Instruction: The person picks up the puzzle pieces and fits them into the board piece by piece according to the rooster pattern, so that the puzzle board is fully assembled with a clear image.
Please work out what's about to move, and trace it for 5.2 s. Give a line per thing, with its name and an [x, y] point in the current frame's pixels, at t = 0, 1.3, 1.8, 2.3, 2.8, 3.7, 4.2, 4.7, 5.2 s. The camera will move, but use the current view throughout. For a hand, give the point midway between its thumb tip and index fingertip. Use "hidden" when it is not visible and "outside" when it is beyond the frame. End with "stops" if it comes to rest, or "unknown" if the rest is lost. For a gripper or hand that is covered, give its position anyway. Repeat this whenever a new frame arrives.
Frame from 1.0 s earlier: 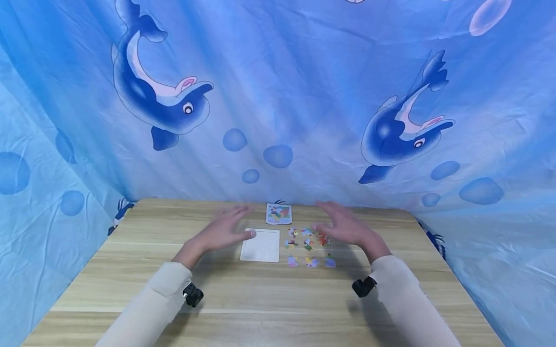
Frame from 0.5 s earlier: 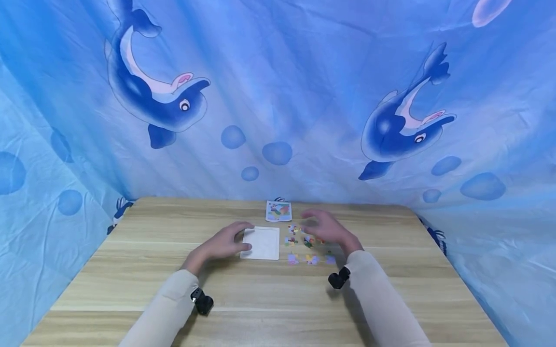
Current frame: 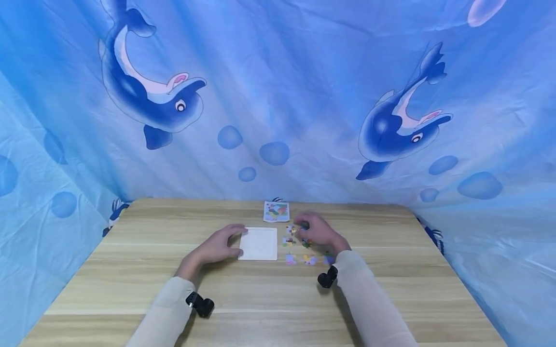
puzzle piece with rooster head: [291, 229] [283, 230] [261, 234] [252, 234] stops
right hand: [290, 230] [280, 232] [259, 234] [250, 235] [248, 237] [261, 232] [298, 227] [303, 232] [303, 232]

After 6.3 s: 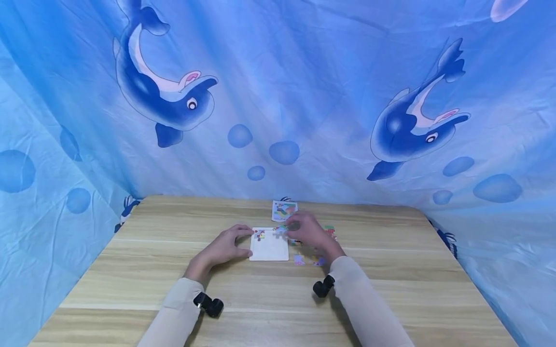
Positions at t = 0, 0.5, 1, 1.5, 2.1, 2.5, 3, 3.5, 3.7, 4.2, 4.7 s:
light blue puzzle piece: [281, 231] [271, 232] stops
right hand: [280, 232] [269, 234] [267, 236] [267, 235] [267, 235] [290, 231] [326, 230] [330, 232] [330, 232] [329, 232] [320, 228]

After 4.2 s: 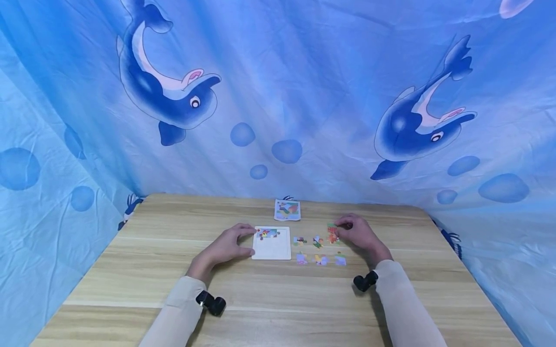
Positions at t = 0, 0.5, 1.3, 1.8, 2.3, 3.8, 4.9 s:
red and green puzzle piece: [332, 228] [325, 229] [290, 230] [283, 233] stops
right hand: [332, 231] [322, 228] [287, 231] [281, 234] [278, 235] [276, 236] [298, 244]

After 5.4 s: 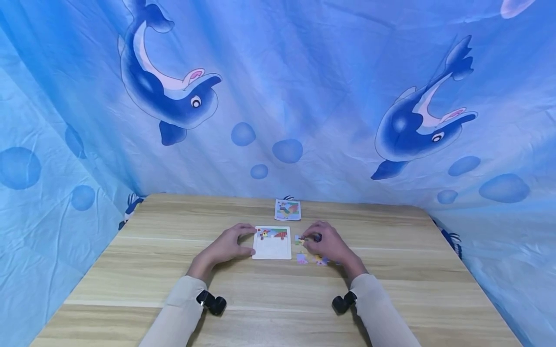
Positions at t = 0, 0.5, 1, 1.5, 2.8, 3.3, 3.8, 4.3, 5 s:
puzzle piece with rooster breast: [300, 240] [294, 239] [274, 241] [263, 242] stops
right hand: [298, 243] [292, 240] [272, 241] [261, 242] [260, 244] [275, 240] [317, 239] [318, 246] [318, 246]

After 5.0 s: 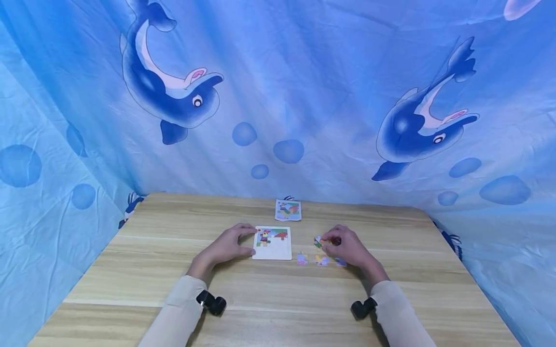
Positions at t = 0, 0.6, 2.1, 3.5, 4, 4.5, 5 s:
puzzle piece with green wing: [319, 241] [315, 237] [273, 240] stops
right hand: [319, 247] [314, 241] [271, 244] [268, 243] [276, 243] [319, 237] [337, 242]

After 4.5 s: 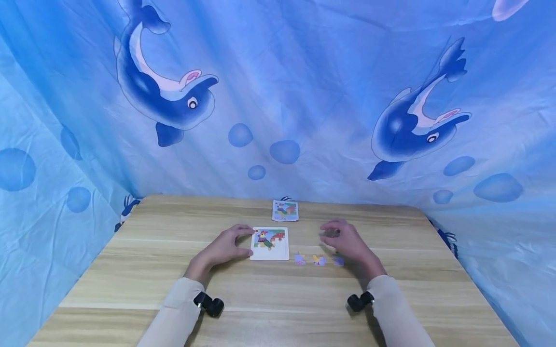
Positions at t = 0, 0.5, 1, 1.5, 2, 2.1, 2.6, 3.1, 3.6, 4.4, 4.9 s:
orange puzzle piece: [331, 239] [331, 239] [330, 239] [330, 239] [321, 238] [317, 238] [294, 237] [280, 239] stops
right hand: [316, 237] [333, 241] [331, 243] [331, 243] [321, 242] [318, 242] [294, 240] [283, 243] [279, 244] [278, 244] [272, 243]

